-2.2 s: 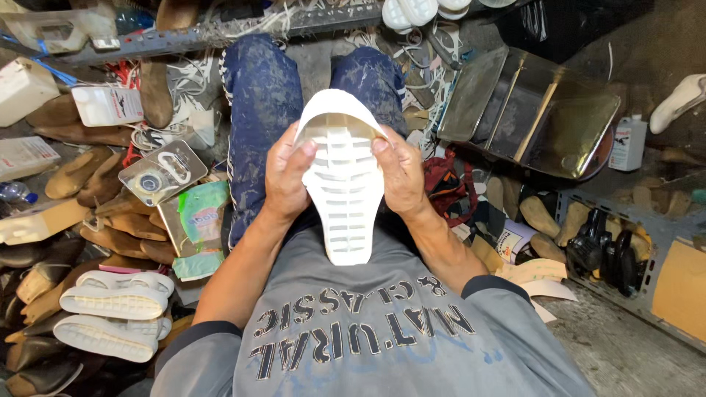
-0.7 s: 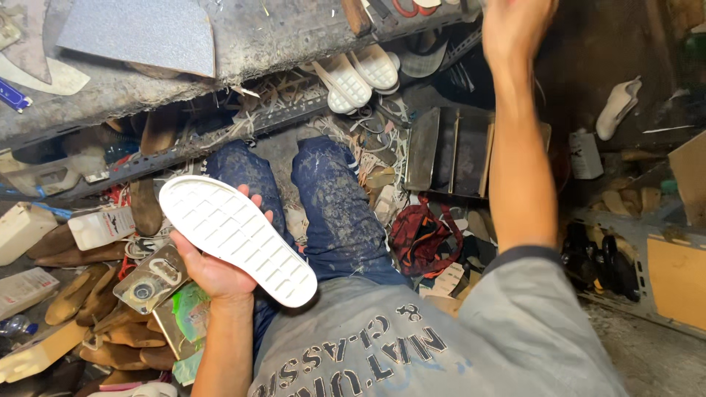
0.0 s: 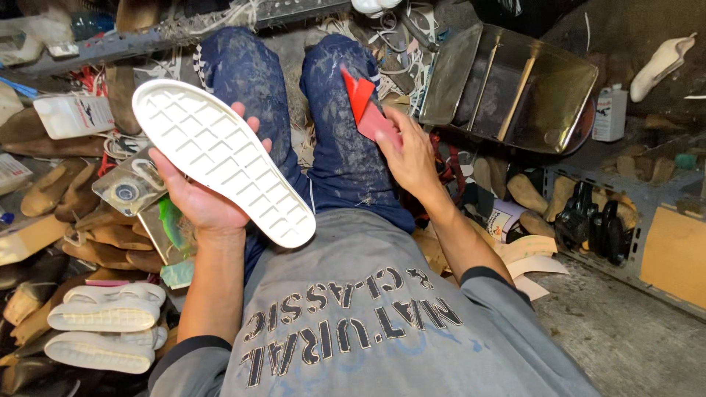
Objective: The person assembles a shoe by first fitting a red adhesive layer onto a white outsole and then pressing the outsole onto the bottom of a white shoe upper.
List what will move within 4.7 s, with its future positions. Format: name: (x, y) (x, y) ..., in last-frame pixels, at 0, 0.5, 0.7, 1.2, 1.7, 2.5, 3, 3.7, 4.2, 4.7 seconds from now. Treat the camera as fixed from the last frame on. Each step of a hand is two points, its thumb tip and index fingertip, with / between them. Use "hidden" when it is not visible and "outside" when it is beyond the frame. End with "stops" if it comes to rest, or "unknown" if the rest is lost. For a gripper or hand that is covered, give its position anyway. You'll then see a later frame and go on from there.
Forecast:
white rubber outsole: (221, 161) (239, 170) (268, 172) (256, 170) (248, 182) (220, 169) (265, 184) (266, 196) (273, 200) (290, 203)
red and pink strip: (370, 111) (342, 94) (332, 91) (312, 104) (283, 82) (365, 86) (321, 188) (306, 173) (316, 193) (315, 190)
left hand: (153, 160)/(212, 106) (168, 159)/(244, 103) (200, 160)/(274, 111) (187, 150)/(258, 113) (169, 185)/(226, 125) (146, 173)/(195, 114) (226, 184)/(260, 142) (221, 182)/(266, 142) (230, 183)/(271, 143) (251, 195)/(287, 157)
right hand: (381, 140)/(386, 113) (367, 110)/(367, 112) (355, 107)/(357, 110) (329, 124)/(330, 112) (339, 127)/(295, 142) (369, 75)/(368, 70) (297, 148)/(310, 141) (274, 122)/(283, 111) (282, 133)/(283, 127) (271, 119)/(278, 104)

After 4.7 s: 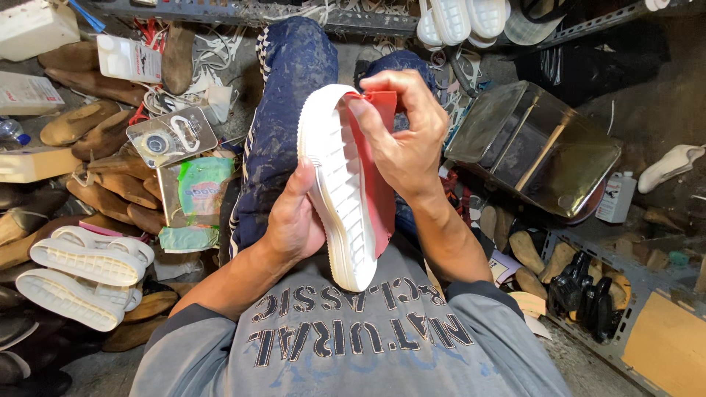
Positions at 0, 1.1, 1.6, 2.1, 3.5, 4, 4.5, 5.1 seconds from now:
white rubber outsole: (335, 187) (296, 141) (282, 128) (270, 123) (273, 112) (287, 127) (281, 132) (236, 122)
red and pink strip: (376, 176) (327, 110) (321, 116) (314, 106) (311, 88) (323, 103) (316, 106) (267, 84)
red and pink strip: hidden hidden hidden hidden hidden hidden outside (407, 141)
left hand: (306, 168)/(343, 146) (282, 162)/(297, 130) (267, 151)/(289, 113) (245, 145)/(270, 99) (212, 97)/(230, 53) (232, 107)/(253, 76) (220, 114)/(250, 82) (170, 121)/(200, 69)
right hand: (358, 101)/(369, 90) (326, 122)/(339, 112) (333, 149)/(351, 98) (325, 174)/(347, 105) outside unknown

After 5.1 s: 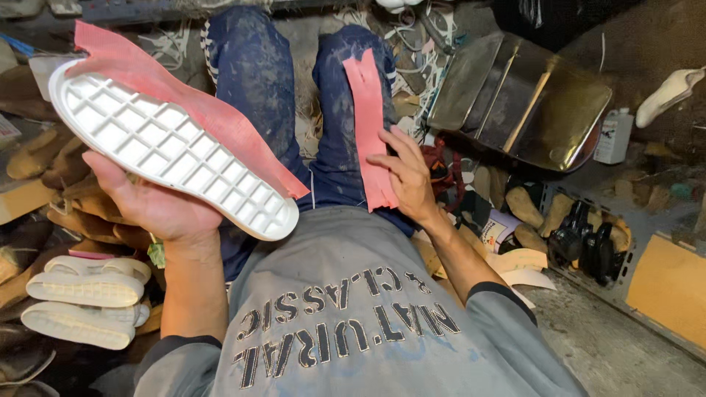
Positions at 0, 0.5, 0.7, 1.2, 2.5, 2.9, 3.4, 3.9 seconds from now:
white rubber outsole: (171, 149) (169, 138) (175, 141) (174, 141) (205, 152) (191, 149) (169, 146) (166, 153)
red and pink strip: (196, 101) (204, 101) (209, 109) (226, 113) (256, 124) (243, 125) (229, 121) (225, 128)
red and pink strip: (370, 130) (369, 122) (369, 122) (370, 127) (397, 108) (333, 141) (391, 132) (334, 133)
left hand: (90, 166)/(117, 99) (93, 154)/(121, 90) (90, 159)/(117, 98) (99, 153)/(139, 94) (133, 160)/(180, 103) (112, 165)/(164, 107) (93, 161)/(127, 102) (88, 174)/(120, 111)
right hand: (395, 173)/(370, 162) (409, 118)/(407, 98) (413, 114)/(413, 94) (381, 113)/(379, 108) (411, 120)/(419, 97) (366, 150)/(355, 137) (419, 133)/(432, 115) (353, 141)/(344, 124)

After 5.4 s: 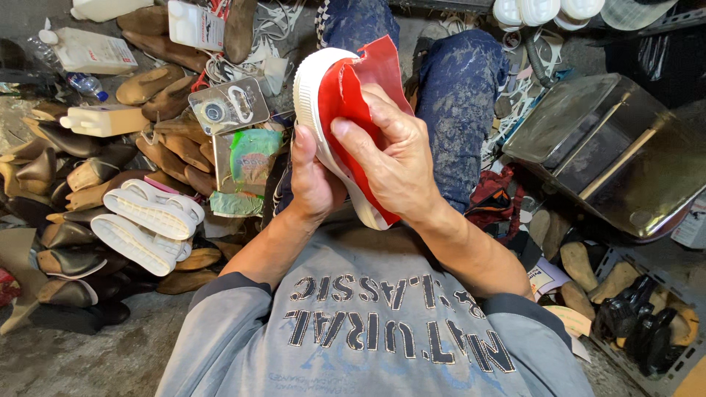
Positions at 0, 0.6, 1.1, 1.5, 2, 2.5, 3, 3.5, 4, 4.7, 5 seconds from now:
red and pink strip: (386, 77) (389, 72) (385, 81) (393, 86) (384, 89) (387, 95) (401, 71) (408, 69) (387, 82) (395, 97) (404, 82)
red and pink strip: (349, 127) (350, 120) (345, 122) (350, 117) (342, 108) (346, 120) (357, 103) (368, 111) (351, 121) (356, 122) (358, 124)
left hand: (298, 129)/(347, 90) (298, 109)/(349, 80) (297, 110)/(349, 84) (304, 110)/(352, 87) (302, 107)/(349, 83) (294, 104)/(358, 84) (309, 112)/(362, 96) (319, 110)/(373, 95) (301, 102)/(349, 80) (310, 104)/(359, 85) (316, 106)/(366, 88)
right hand: (339, 127)/(333, 106) (345, 129)/(346, 121) (341, 149)/(341, 125) (352, 150)/(352, 146) (362, 152)/(356, 135) (337, 152)/(355, 117) (352, 129)/(352, 127) (353, 128)/(352, 118) (359, 156)/(357, 147) (351, 166)/(354, 163) (340, 165)/(343, 125)

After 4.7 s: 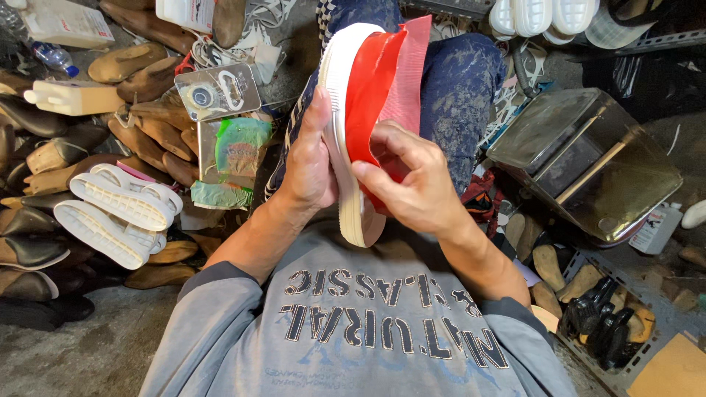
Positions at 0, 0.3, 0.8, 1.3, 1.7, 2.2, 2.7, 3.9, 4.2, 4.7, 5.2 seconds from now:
white rubber outsole: (340, 135) (345, 136) (329, 128) (313, 121) (304, 112) (291, 107) (293, 93) (337, 135) (351, 149) (344, 138) (370, 145)
red and pink strip: (408, 94) (419, 79) (394, 96) (372, 87) (357, 84) (347, 84) (350, 69) (399, 49) (416, 64) (407, 109) (414, 140)
red and pink strip: (368, 116) (373, 117) (355, 118) (331, 103) (320, 107) (309, 107) (308, 95) (370, 127) (384, 143) (371, 138) (347, 149)
left hand: (323, 94)/(371, 79) (330, 96)/(378, 83) (307, 92)/(358, 76) (276, 76)/(333, 51) (255, 66)/(312, 34) (238, 62)/(287, 22) (233, 56)/(284, 15) (329, 126)/(357, 80) (344, 143)/(363, 93) (318, 117)/(374, 102) (346, 140)/(342, 82)
right hand: (361, 160)/(363, 156) (352, 157)/(357, 118) (359, 165)/(360, 141) (351, 178)/(358, 132) (368, 161)/(373, 119) (371, 162)/(368, 120) (344, 179)/(349, 135) (351, 166)/(360, 124) (366, 148)/(370, 132) (399, 139)/(405, 77) (402, 144)/(444, 75)

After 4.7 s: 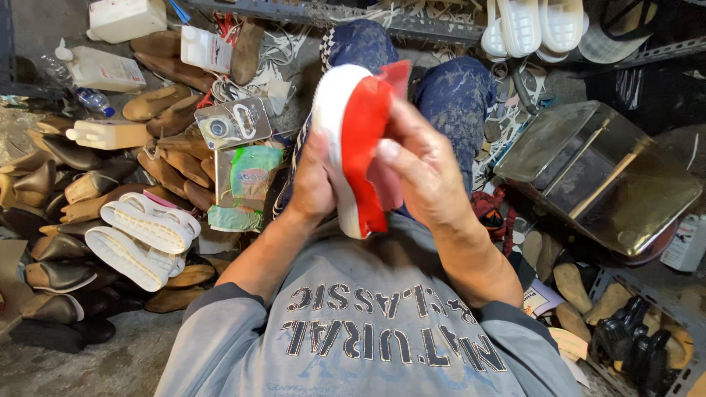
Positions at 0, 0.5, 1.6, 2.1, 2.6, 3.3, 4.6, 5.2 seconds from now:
white rubber outsole: (338, 151) (362, 157) (365, 177) (364, 199) (366, 192) (362, 180) (308, 139) (322, 137)
red and pink strip: (393, 121) (402, 150) (404, 191) (409, 216) (404, 214) (403, 194) (342, 119) (360, 114)
red and pink strip: (361, 149) (341, 161) (329, 184) (323, 216) (335, 209) (324, 190) (271, 131) (290, 126)
left hand: (312, 132)/(364, 118) (336, 151)/(335, 102) (341, 155)/(331, 93) (341, 180)/(345, 129) (343, 166)/(348, 103) (350, 168)/(334, 96) (285, 146)/(332, 120) (292, 117)/(319, 104)
right hand: (385, 147)/(387, 93) (392, 155)/(427, 90) (399, 158)/(394, 95) (406, 165)/(397, 131) (382, 140)/(380, 108) (392, 154)/(381, 92) (464, 132)/(470, 107) (560, 132)/(574, 101)

